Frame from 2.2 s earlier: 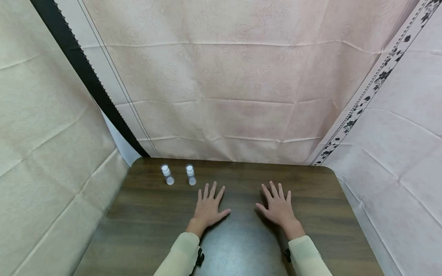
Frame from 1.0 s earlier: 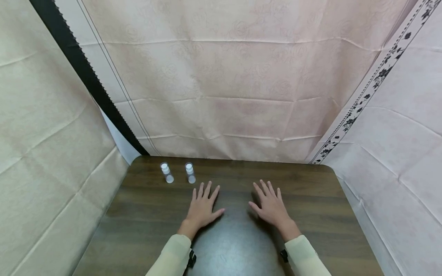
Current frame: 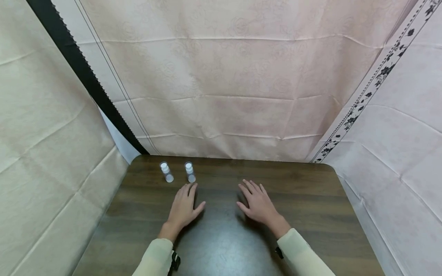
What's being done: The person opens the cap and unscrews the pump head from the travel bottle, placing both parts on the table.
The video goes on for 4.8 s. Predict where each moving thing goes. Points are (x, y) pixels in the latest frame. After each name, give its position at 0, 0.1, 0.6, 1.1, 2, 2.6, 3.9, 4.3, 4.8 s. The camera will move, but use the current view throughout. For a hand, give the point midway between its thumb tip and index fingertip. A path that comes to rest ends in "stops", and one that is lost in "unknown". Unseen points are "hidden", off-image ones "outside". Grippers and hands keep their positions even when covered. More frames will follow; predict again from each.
clear plastic travel bottle: (191, 175) (191, 175) (191, 175) (191, 175) (190, 174) (190, 174) (198, 177) (204, 178) (213, 181)
white pump head: (189, 168) (189, 168) (189, 168) (189, 168) (189, 168) (189, 168) (201, 171) (208, 172) (220, 176)
clear plastic cap: (189, 165) (189, 165) (189, 165) (189, 165) (189, 165) (188, 165) (202, 167) (210, 169) (224, 174)
left hand: (199, 193) (196, 191) (188, 182) (186, 175) (189, 172) (191, 173) (200, 176) (205, 177) (215, 181)
right hand: (236, 194) (235, 194) (229, 193) (219, 196) unknown

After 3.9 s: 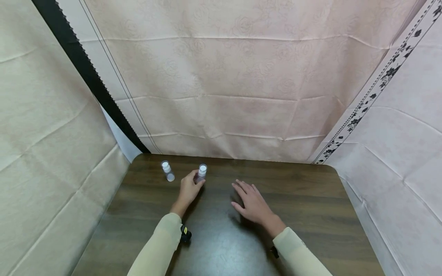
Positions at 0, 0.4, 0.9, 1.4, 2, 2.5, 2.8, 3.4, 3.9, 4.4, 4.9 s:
clear plastic travel bottle: (200, 176) (206, 178) (215, 181) (225, 184) (234, 187) (238, 189) (238, 189) (239, 191) (240, 193) stops
white pump head: (202, 170) (210, 172) (222, 176) (235, 180) (244, 186) (248, 189) (248, 189) (249, 191) (250, 194) stops
clear plastic cap: (203, 167) (211, 169) (225, 174) (239, 178) (248, 185) (253, 189) (253, 189) (254, 191) (255, 193) stops
left hand: (201, 176) (207, 177) (216, 181) (227, 185) (233, 188) (235, 190) (235, 190) (237, 191) (238, 194) stops
right hand: (230, 194) (238, 191) (246, 187) (254, 182) (250, 182) (247, 186) (247, 188) (249, 190) (250, 192) stops

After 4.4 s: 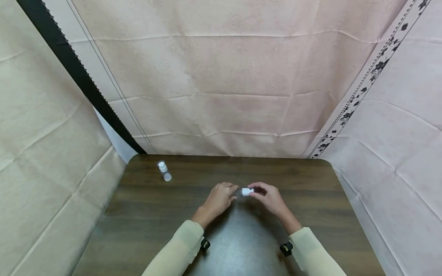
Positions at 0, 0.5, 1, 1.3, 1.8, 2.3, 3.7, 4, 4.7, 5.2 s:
clear plastic travel bottle: (238, 192) (235, 193) (224, 191) (223, 188) (221, 188) (220, 190) (220, 192) (220, 191) (222, 191) (225, 192)
white pump head: (247, 192) (246, 192) (235, 189) (233, 186) (231, 185) (230, 186) (230, 188) (230, 188) (233, 187) (235, 188)
clear plastic cap: (253, 191) (251, 191) (251, 188) (251, 185) (250, 183) (249, 180) stops
left hand: (236, 192) (235, 193) (225, 191) (222, 188) (221, 188) (220, 189) (220, 191) (221, 192) (222, 191) (225, 191)
right hand: (247, 190) (246, 190) (252, 187) (252, 185) (250, 182) (247, 179) (243, 180) (242, 179) (247, 176) (249, 178)

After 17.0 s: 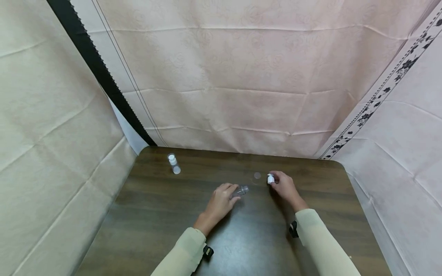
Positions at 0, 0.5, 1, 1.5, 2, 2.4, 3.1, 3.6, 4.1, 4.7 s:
clear plastic travel bottle: (240, 191) (240, 191) (239, 191) (238, 188) (238, 182) (239, 175) (241, 170) (241, 171) stops
left hand: (238, 192) (237, 192) (237, 192) (236, 188) (238, 181) (240, 175) (242, 170) (241, 171) (241, 172) (231, 171)
right hand: (269, 178) (270, 179) (271, 179) (271, 179) (275, 181) (271, 187) (262, 201) (260, 207) (260, 207) (258, 200)

